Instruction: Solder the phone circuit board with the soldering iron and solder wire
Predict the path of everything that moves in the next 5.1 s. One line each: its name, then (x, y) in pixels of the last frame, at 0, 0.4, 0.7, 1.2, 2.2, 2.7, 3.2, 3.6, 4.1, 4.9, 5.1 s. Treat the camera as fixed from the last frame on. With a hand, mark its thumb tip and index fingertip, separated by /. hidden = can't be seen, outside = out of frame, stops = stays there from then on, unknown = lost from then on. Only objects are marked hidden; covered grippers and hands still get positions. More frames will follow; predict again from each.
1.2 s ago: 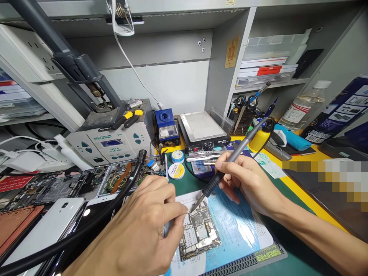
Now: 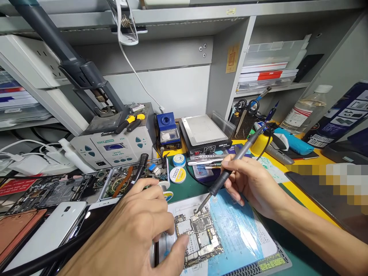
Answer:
grey soldering iron: (232, 166) (233, 167) (234, 167) (233, 166) (235, 165) (236, 162) (238, 158) (240, 157) (241, 157) (238, 165) (237, 165)
phone circuit board: (197, 236) (197, 236) (199, 235) (197, 234) (199, 231) (205, 219) (197, 211) (198, 209) (221, 244) (212, 234) (212, 233)
left hand: (177, 239)/(172, 237) (180, 254)/(179, 211) (172, 248)/(178, 217) (176, 241)/(178, 223) (181, 246)/(185, 217) (185, 225)/(189, 232) (181, 190)/(173, 210) (181, 192)/(177, 210) (207, 250)/(211, 246) (200, 242)/(199, 217) (201, 238)/(199, 217)
right hand: (222, 161)/(229, 170) (223, 161)/(231, 170) (224, 159)/(232, 168) (224, 159)/(232, 168) (225, 157)/(232, 167) (229, 151)/(240, 164) (232, 142)/(227, 152) (234, 140)/(234, 154) (237, 144)/(247, 156) (227, 161)/(236, 171) (227, 160)/(236, 169)

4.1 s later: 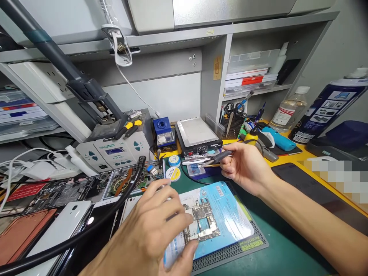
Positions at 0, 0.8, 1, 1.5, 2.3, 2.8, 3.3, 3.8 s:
grey soldering iron: (225, 155) (221, 161) stops
left hand: (191, 231)/(195, 227) (190, 229)/(188, 208) (190, 225)/(188, 208) (187, 231)/(187, 208) (179, 222)/(181, 204) (175, 204)/(179, 212) (176, 206)/(182, 208) (179, 202)/(184, 212)
right hand: (222, 144)/(229, 153) (213, 158)/(220, 167) (213, 158)/(220, 165) (213, 158)/(221, 165) (213, 156)/(212, 164) (212, 156)/(214, 164) stops

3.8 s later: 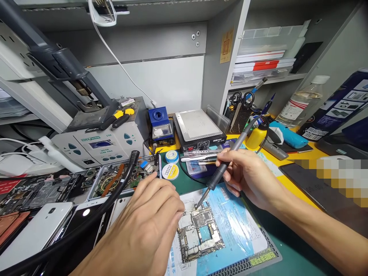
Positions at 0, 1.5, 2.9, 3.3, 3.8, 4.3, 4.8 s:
grey soldering iron: (227, 161) (226, 156) (251, 211) (251, 212) (249, 206) (249, 206) (249, 197)
thin solder wire: (187, 212) (186, 213) (190, 210) (189, 206) (189, 204) (192, 208) (191, 199)
left hand: (177, 210)/(183, 222) (176, 210)/(183, 221) (175, 205)/(188, 211) (172, 203)/(186, 214) (175, 204)/(187, 215) (175, 206)/(186, 218) (174, 207)/(188, 200)
right hand: (217, 155)/(221, 166) (213, 149)/(217, 163) (186, 201)/(189, 187) (190, 202)/(193, 190) (189, 200)/(190, 185) (192, 202)/(192, 187) (199, 195)/(197, 181)

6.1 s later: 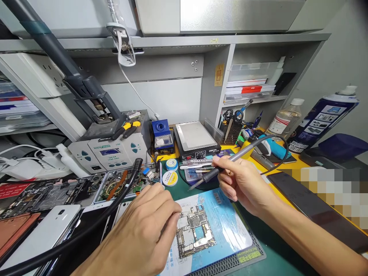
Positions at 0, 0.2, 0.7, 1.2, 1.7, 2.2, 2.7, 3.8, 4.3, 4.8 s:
grey soldering iron: (228, 163) (223, 168) (223, 171) stops
left hand: (175, 211)/(180, 220) (175, 211)/(178, 221) (175, 212)/(178, 223) (174, 212)/(174, 224) (176, 210)/(176, 222) (176, 213)/(175, 225) stops
right hand: (213, 156)/(220, 168) (211, 164)/(219, 173) (210, 177)/(219, 181) stops

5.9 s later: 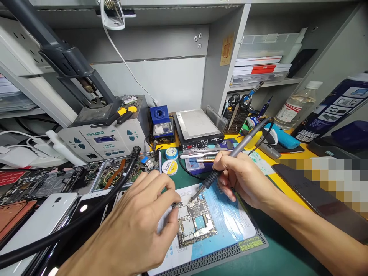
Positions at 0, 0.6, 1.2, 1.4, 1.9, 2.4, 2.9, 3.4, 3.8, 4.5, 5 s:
left hand: (173, 203)/(178, 206) (174, 204)/(175, 214) stops

